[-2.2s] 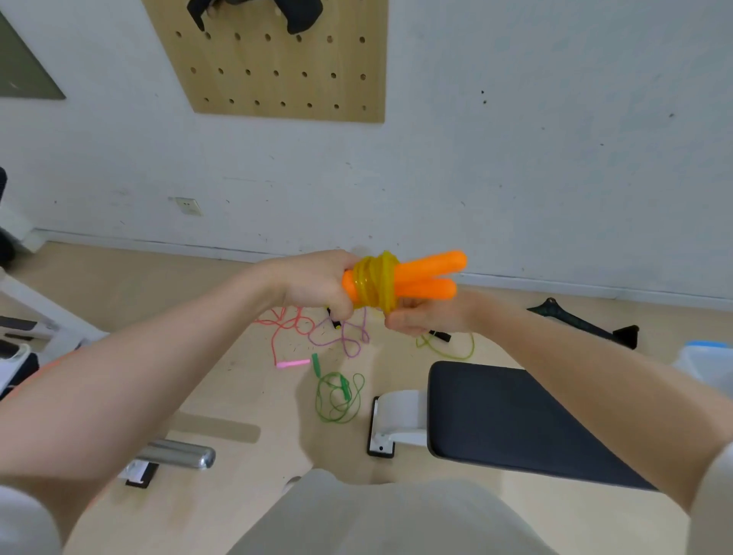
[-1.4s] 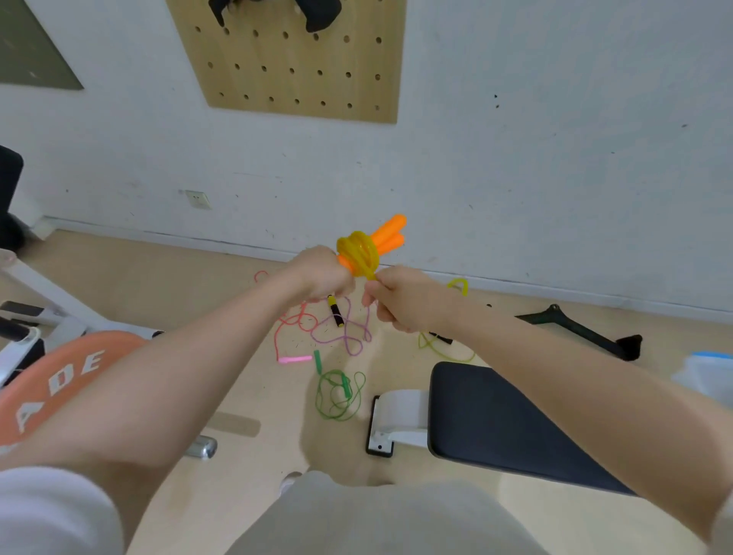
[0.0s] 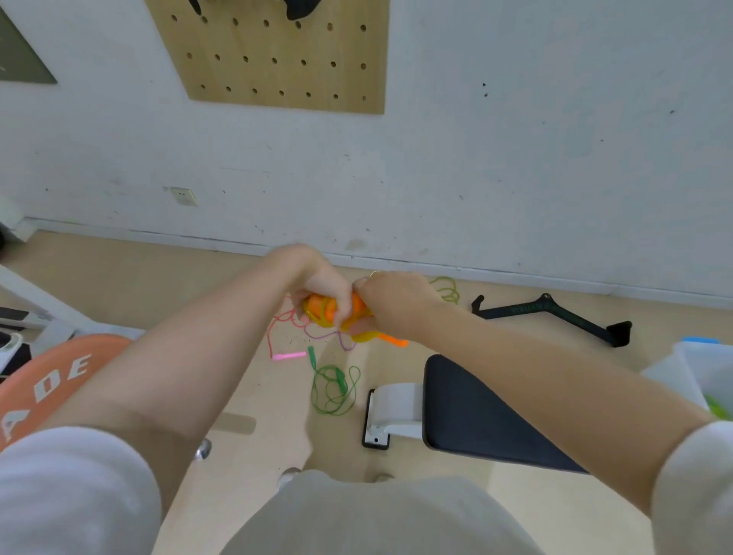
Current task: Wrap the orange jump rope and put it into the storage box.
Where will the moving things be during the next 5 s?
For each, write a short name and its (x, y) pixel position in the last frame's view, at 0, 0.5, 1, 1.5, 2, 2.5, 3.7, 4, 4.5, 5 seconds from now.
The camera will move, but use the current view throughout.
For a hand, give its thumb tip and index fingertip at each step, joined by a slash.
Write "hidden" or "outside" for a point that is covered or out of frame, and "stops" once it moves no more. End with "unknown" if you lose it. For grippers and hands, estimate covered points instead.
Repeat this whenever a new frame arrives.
orange-handled jump rope with yellow cord: (353, 315) (364, 263) (366, 266) (359, 275) (319, 263) (259, 256) (240, 286) (252, 294) (344, 318) (585, 443)
left hand: (346, 330)/(348, 325) (385, 250)/(393, 240) (382, 267)/(384, 254) (380, 283)/(383, 265) (343, 271)/(348, 256) (291, 250)/(289, 247) (266, 252)/(266, 276) (281, 270)/(284, 286) (377, 282)/(392, 300) (619, 404)/(611, 411)
right hand: (348, 324)/(363, 295) (376, 253)/(365, 256) (399, 261)/(397, 253) (376, 255)/(372, 264) (342, 230)/(351, 223) (291, 224)/(299, 221) (260, 260)/(242, 257) (256, 265)/(248, 257) (375, 280)/(410, 278) (712, 393)/(682, 393)

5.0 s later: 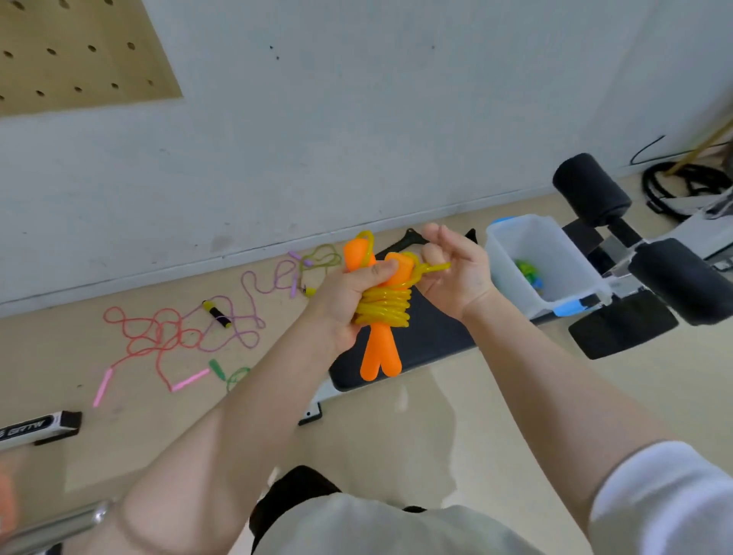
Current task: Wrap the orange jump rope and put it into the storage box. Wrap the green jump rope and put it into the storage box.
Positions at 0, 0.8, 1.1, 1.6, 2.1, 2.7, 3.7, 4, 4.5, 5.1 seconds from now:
orange-handled jump rope with yellow cord: (383, 304) (502, 234) (525, 213) (530, 248) (524, 247) hidden hidden hidden hidden hidden
green jump rope: (230, 377) (230, 377) (230, 377) (230, 377) (230, 377) (230, 377) (230, 377) (230, 377) (247, 385) (195, 330)
left hand: (396, 266)/(395, 274) (513, 206)/(509, 211) (533, 183)/(537, 196) (513, 209)/(516, 215) (489, 240)/(488, 243) (396, 289)/(399, 289) (143, 364)/(150, 357) (180, 391)/(189, 381) (222, 382)/(231, 371) (175, 344)/(176, 342)
right hand: (430, 228)/(426, 239) (520, 218)/(514, 216) (508, 211)/(519, 209) (525, 247)/(529, 243) (527, 232)/(518, 230) (445, 252)/(442, 261) (223, 329)/(225, 328) (249, 362)/(249, 364) (256, 373)/(256, 365) (212, 315)/(210, 316)

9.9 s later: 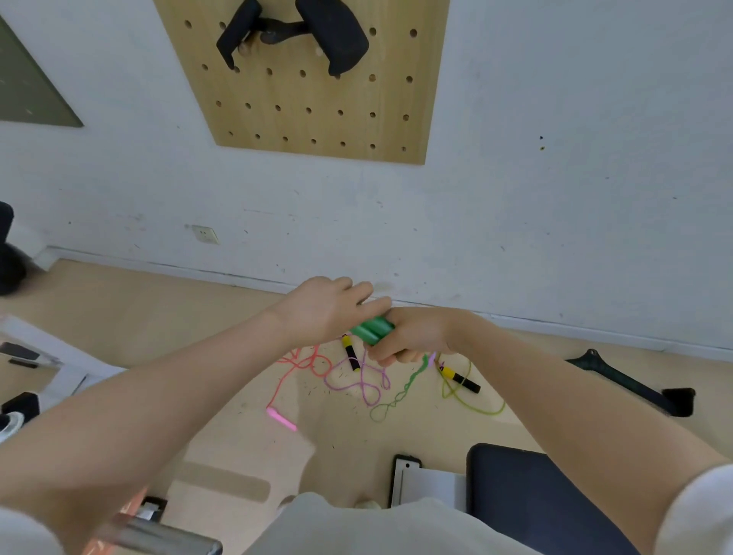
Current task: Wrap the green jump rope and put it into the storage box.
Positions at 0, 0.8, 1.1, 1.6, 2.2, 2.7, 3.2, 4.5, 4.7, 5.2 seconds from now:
green jump rope: (369, 330) (335, 296) (324, 287) (288, 340) (266, 343) (214, 335) (226, 359) (234, 369) (213, 357) (219, 300)
left hand: (336, 311)/(372, 299) (317, 304)/(314, 316) (323, 316)/(309, 304) (268, 342)/(260, 341) (234, 368)/(270, 346) (215, 369)/(208, 360) (193, 396)/(234, 340) (204, 390)/(232, 355) (200, 383)/(206, 362) (222, 326)/(207, 309)
right hand: (379, 359)/(386, 352) (343, 309)/(338, 326) (332, 317)/(344, 349) (282, 311)/(310, 326) (288, 344)/(293, 354) (206, 357)/(212, 370) (234, 350)/(245, 364) (246, 331)/(264, 348) (214, 317)/(230, 330) (225, 313)/(227, 331)

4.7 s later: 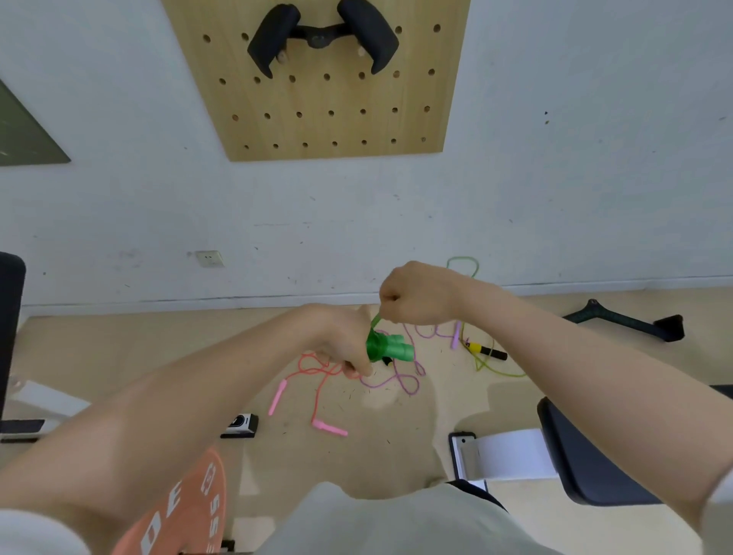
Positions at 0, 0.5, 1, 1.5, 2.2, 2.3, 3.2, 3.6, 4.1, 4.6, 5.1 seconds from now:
green jump rope: (380, 346) (367, 292) (394, 328) (372, 352) (380, 350) (379, 361) (384, 365) (365, 298) (352, 290) (384, 343) (367, 297)
left hand: (368, 375)/(359, 356) (369, 318)/(361, 302) (382, 363)/(395, 348) (352, 368)/(351, 346) (360, 386)/(396, 350) (364, 392)/(395, 327) (378, 391)/(381, 384) (373, 265)/(394, 288) (372, 299)/(365, 292) (380, 345)/(375, 335) (399, 310)/(382, 296)
right hand: (381, 305)/(404, 313) (379, 303)/(385, 319) (380, 356)/(403, 377) (379, 296)/(393, 300) (389, 368)/(394, 381) (405, 355)/(411, 369) (378, 375)/(385, 352) (370, 290)/(360, 303) (395, 310)/(405, 326) (374, 326)/(382, 316) (388, 291)/(396, 296)

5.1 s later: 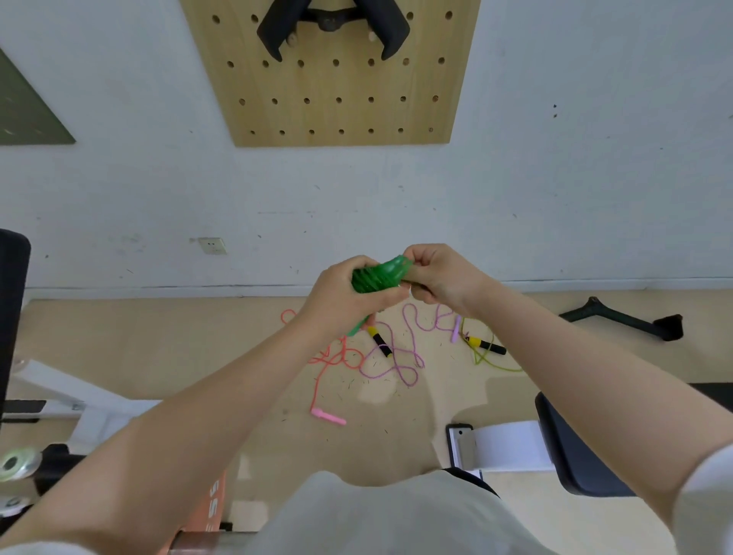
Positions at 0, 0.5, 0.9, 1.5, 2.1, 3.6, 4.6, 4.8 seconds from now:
green jump rope: (373, 279) (360, 278) (371, 300) (446, 297) (543, 292) (637, 302) (642, 350) (617, 347)
left hand: (406, 292)/(389, 278) (378, 283)/(371, 279) (390, 288)/(391, 291) (463, 286)/(462, 288) (561, 276)/(552, 278) (659, 306)/(630, 297) (665, 335)/(666, 341) (621, 332)/(633, 336)
right hand: (395, 274)/(403, 278) (385, 281)/(382, 277) (399, 274)/(394, 283) (470, 271)/(474, 255) (583, 267)/(569, 249) (659, 291)/(682, 274) (666, 309)/(626, 315) (644, 315)/(622, 317)

